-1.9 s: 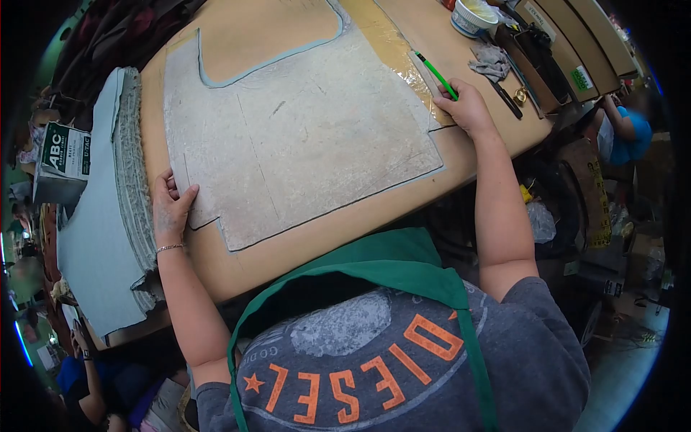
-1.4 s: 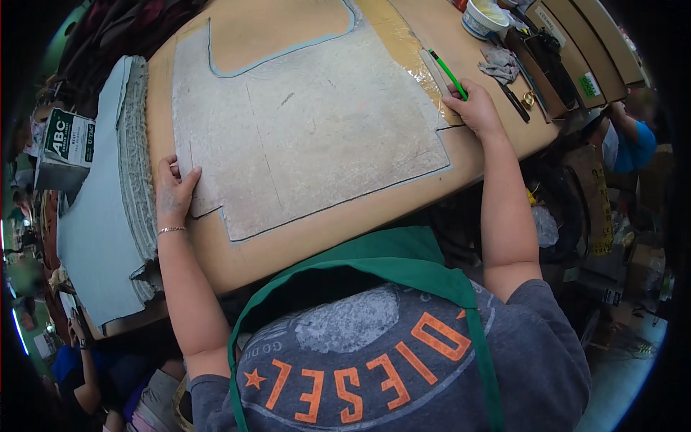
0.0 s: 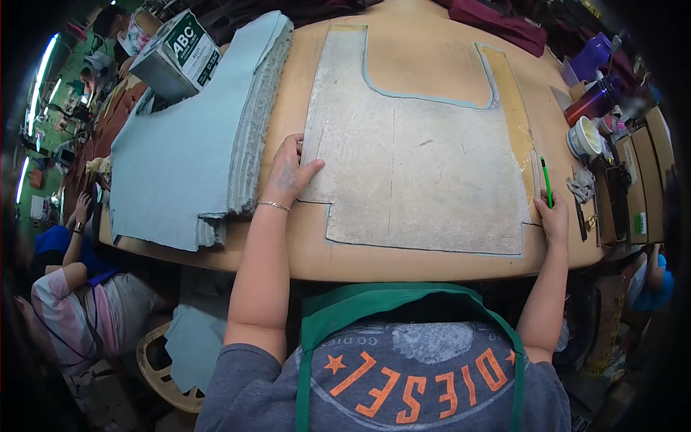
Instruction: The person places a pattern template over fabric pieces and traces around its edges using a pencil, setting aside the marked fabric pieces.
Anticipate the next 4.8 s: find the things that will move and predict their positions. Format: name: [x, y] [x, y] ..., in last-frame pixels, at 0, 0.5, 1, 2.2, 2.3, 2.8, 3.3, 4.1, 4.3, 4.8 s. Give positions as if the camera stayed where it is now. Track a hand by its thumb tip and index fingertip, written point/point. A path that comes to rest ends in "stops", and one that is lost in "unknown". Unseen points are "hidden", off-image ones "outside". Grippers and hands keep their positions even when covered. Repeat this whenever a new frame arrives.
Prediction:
green pencil: [546, 181] [548, 182] [544, 181] [477, 253] [478, 253] [558, 260] [473, 251] [535, 253] [500, 247] [481, 250]
left hand: [321, 163]/[305, 140] [318, 164]/[302, 138] [316, 164]/[307, 139] [439, 239]/[441, 192] stops
right hand: [537, 197]/[540, 193] [537, 198]/[541, 194] [534, 199]/[540, 194] [445, 251]/[449, 250] [445, 251]/[450, 249] [533, 253]/[535, 255] [439, 251]/[443, 249] [513, 246]/[515, 246] [470, 246]/[474, 245] [450, 250]/[455, 250]

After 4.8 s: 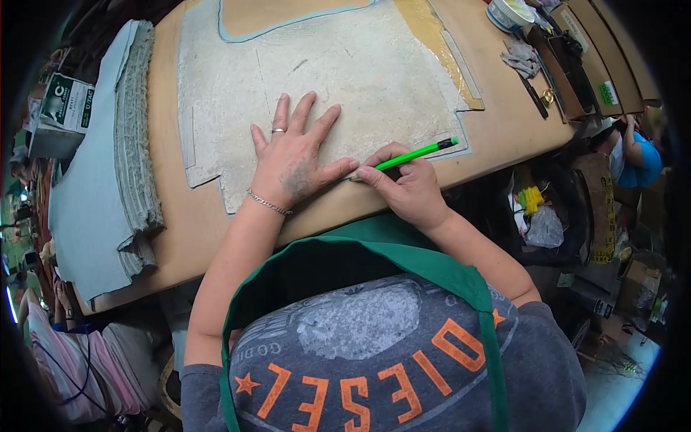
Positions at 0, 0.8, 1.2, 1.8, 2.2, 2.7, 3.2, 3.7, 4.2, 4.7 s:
green pencil: [405, 159] [527, 119] [501, 115] [499, 131] [514, 121] [503, 120] [509, 145] [345, 125] [213, 130] [212, 159]
left hand: [349, 165]/[333, 111] [352, 166]/[342, 115] [448, 162]/[459, 136] [440, 159]/[457, 135] [436, 159]/[454, 132] [438, 161]/[457, 133] [441, 160]/[453, 132] [212, 138]/[199, 113] [219, 164]/[193, 125] [223, 166]/[193, 124]
right hand: [362, 172]/[371, 171] [497, 109]/[498, 113] [471, 107]/[475, 110] [467, 120]/[475, 121] [486, 127]/[489, 128] [472, 120]/[478, 118] [484, 146]/[484, 147] [311, 154]/[315, 152] [202, 162]/[211, 158] [204, 189]/[210, 182]

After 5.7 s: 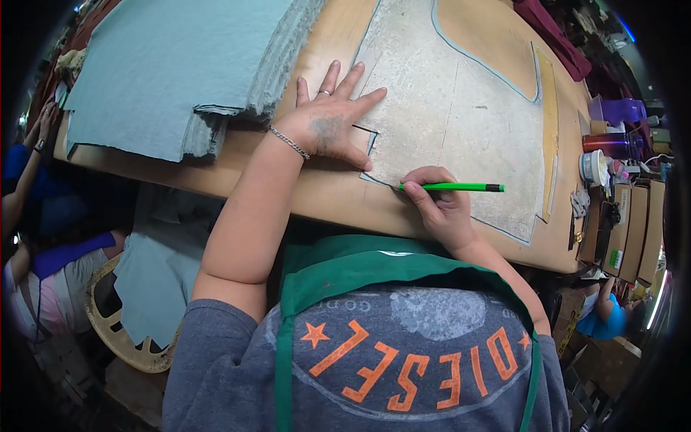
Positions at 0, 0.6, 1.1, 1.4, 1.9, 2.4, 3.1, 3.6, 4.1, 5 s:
green pencil: [450, 187] [484, 150] [471, 31] [375, 38] [350, 49] outside outside outside [343, 52] outside
right hand: [405, 186]/[408, 183] [449, 148]/[447, 151] [436, 33]/[435, 36] [350, 65]/[360, 61] [329, 84]/[341, 75] [367, 10]/[374, 9] outside [357, 8]/[364, 7] [326, 89]/[336, 77] outside

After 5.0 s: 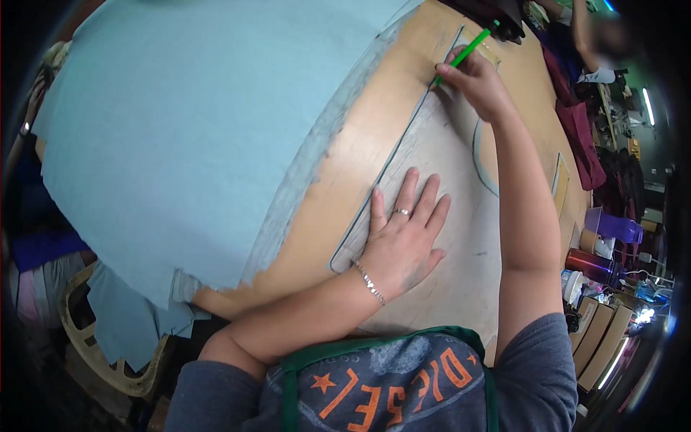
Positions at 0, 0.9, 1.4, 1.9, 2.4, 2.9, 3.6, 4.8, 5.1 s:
green pencil: [465, 53] [390, 181] [384, 195] [483, 43] [525, 84] [524, 215] [538, 132] [523, 48] [520, 42]
left hand: [440, 253]/[446, 201] [449, 243]/[450, 211] [449, 243]/[447, 203] [443, 263]/[452, 214] [443, 266]/[453, 213] [453, 240]/[458, 191] [496, 80]/[488, 56] stops
right hand: [438, 67]/[443, 64] [352, 222]/[363, 208] [350, 229]/[359, 218] [461, 42]/[468, 44] [501, 66]/[500, 73] [514, 195]/[511, 201] [526, 113]/[521, 120] [504, 39]/[503, 44] [501, 33]/[501, 38]

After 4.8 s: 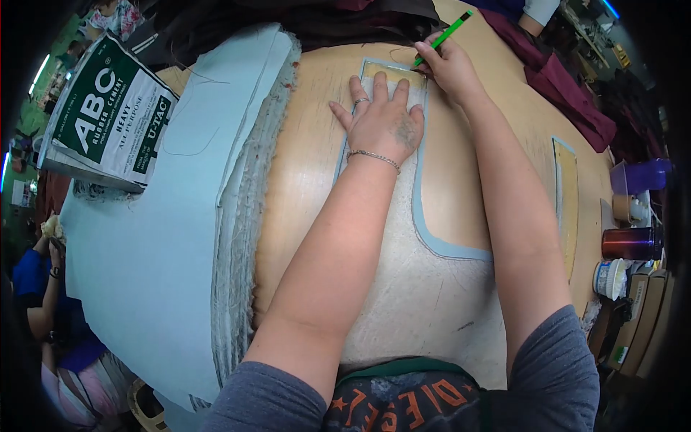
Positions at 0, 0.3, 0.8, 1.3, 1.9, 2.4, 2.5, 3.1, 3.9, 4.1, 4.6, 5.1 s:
green pencil: [442, 39] [431, 34] [470, 49] [457, 72] [503, 277] [571, 218] [529, 159] [462, 105] [582, 251] [583, 204] [540, 103] [469, 73]
right hand: [413, 43]/[419, 48] [402, 41]/[408, 45] [445, 50]/[448, 55] [431, 74]/[438, 75] [471, 269]/[483, 266] [554, 209]/[549, 211] [504, 152]/[499, 155] [436, 100]/[441, 103] [567, 250]/[563, 251] [570, 209]/[569, 211] [519, 92]/[516, 95] [441, 67]/[443, 72]

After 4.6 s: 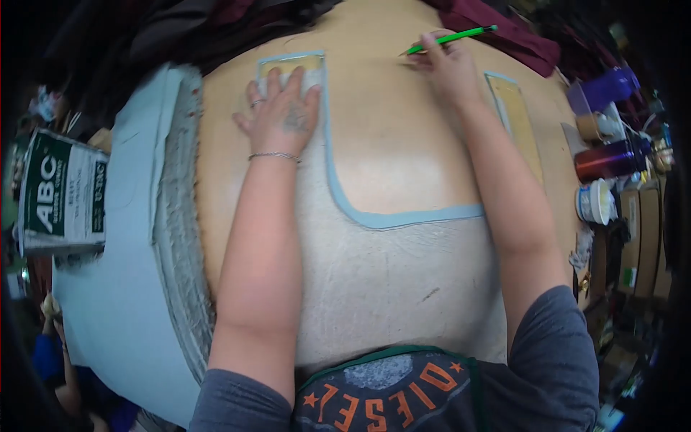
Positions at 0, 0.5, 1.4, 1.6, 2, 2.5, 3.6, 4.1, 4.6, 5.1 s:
green pencil: [448, 39] [361, 36] [492, 217] [543, 202] [538, 198] [543, 166] [521, 78] [514, 58] [522, 63] [532, 69]
left hand: [314, 92]/[295, 72] [312, 90]/[295, 71] [315, 91]/[295, 71] [317, 91]/[295, 72] [506, 264]/[513, 250] [513, 293]/[526, 262] unknown
right hand: [420, 35]/[420, 40] [328, 41]/[335, 44] [458, 219]/[464, 216] [526, 201]/[523, 203] [519, 199]/[514, 201] [521, 184]/[525, 182] [501, 86]/[504, 86] [493, 69]/[498, 69] [501, 56]/[501, 61] [513, 64]/[516, 68]

